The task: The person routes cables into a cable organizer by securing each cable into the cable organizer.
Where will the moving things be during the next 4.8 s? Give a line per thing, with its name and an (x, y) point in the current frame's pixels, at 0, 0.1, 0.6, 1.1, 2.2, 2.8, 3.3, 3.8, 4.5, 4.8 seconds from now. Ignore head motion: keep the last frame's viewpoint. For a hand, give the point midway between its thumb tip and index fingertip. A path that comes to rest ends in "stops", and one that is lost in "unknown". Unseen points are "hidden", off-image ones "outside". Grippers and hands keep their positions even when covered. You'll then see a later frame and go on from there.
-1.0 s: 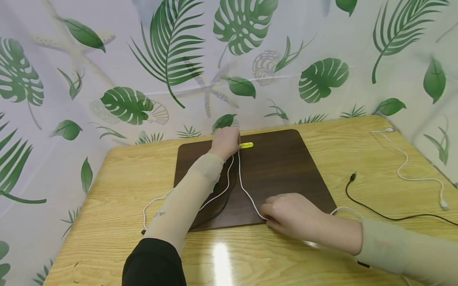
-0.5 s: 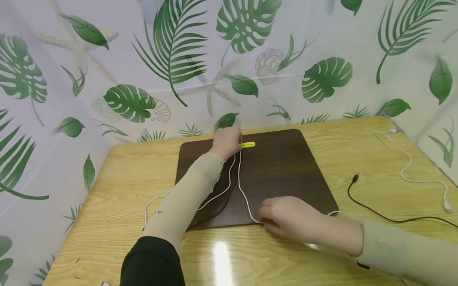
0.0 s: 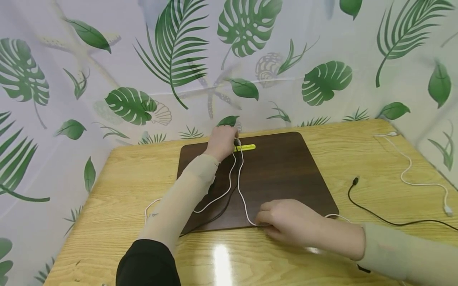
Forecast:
long white cable: (254, 225) (255, 222) (278, 215) (294, 208) (297, 205) stops
black cable: (396, 224) (396, 224) (396, 224) (396, 224) (396, 224) (396, 224) (362, 209) (363, 211) (358, 198) (352, 193)
left hand: (241, 139) (239, 138) (242, 137) (262, 141) (293, 157) (304, 166) (305, 173) (311, 179) stops
right hand: (266, 219) (268, 217) (283, 209) (303, 205) (347, 199) (358, 200) (360, 207) (363, 207) (357, 196) (353, 189)

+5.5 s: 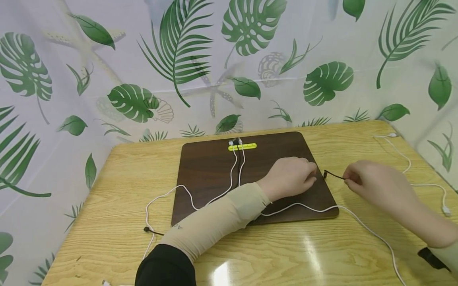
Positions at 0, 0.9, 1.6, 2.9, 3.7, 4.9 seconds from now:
black cable: (342, 178) (320, 161) (307, 153) (281, 158) (275, 156) (275, 154)
left hand: (313, 174) (304, 162) (293, 151) (275, 149) (272, 147) (258, 138)
right hand: (343, 178) (326, 163) (315, 156) (289, 158) stops

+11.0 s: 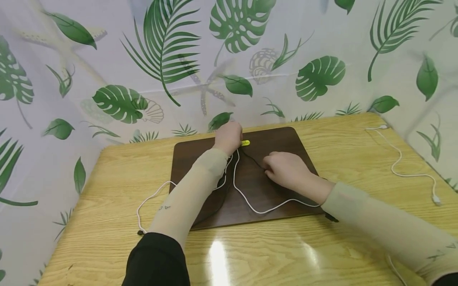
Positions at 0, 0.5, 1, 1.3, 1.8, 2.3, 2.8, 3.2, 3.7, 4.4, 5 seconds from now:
black cable: (262, 168) (272, 178) (271, 187) (268, 190) (267, 186) (274, 186) (287, 185) (307, 192) stops
left hand: (246, 142) (248, 145) (249, 145) (249, 145) (248, 147) (247, 145) (256, 147) (266, 149) (275, 150) (285, 156) (292, 165)
right hand: (272, 169) (281, 173) (276, 184) (271, 190) (271, 186) (279, 178) (295, 174) (307, 169) (325, 164) (355, 161) (381, 158)

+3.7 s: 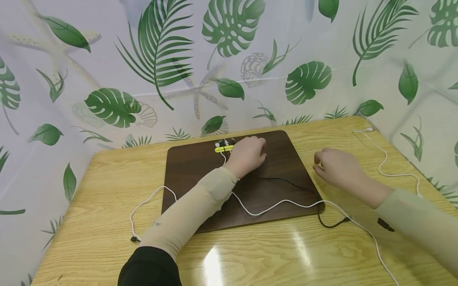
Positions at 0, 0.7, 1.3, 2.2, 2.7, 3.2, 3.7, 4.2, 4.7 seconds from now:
short white cable: (379, 169) (379, 169) (379, 169) (379, 169) (379, 169) (382, 160) (385, 152) (384, 149) (374, 140)
left hand: (267, 151) (278, 157) (284, 165) (294, 175) (296, 179) (295, 180) (295, 180) (291, 174) (285, 170)
right hand: (316, 164) (344, 161) (368, 157) (380, 166) (385, 165) unknown

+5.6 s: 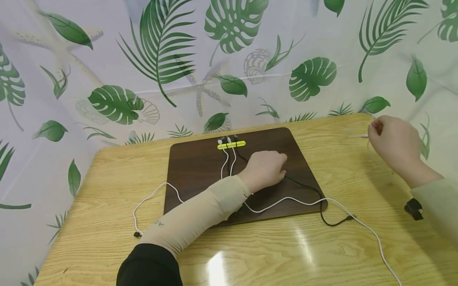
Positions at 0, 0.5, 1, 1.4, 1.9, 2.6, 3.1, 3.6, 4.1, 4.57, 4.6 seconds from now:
short white cable: (372, 120) (364, 114) (350, 112) (337, 109) (318, 108) (305, 114) (304, 118) (303, 122) (298, 126) (293, 135) (292, 136)
left hand: (284, 168) (284, 167) (283, 164) (281, 160) (284, 152) (275, 148) (266, 143) (257, 134) (250, 126) (245, 130) (246, 131)
right hand: (367, 130) (361, 120) (350, 117) (340, 115) (324, 114) (311, 119) (310, 123) (312, 124) (305, 127) (298, 136) (298, 137)

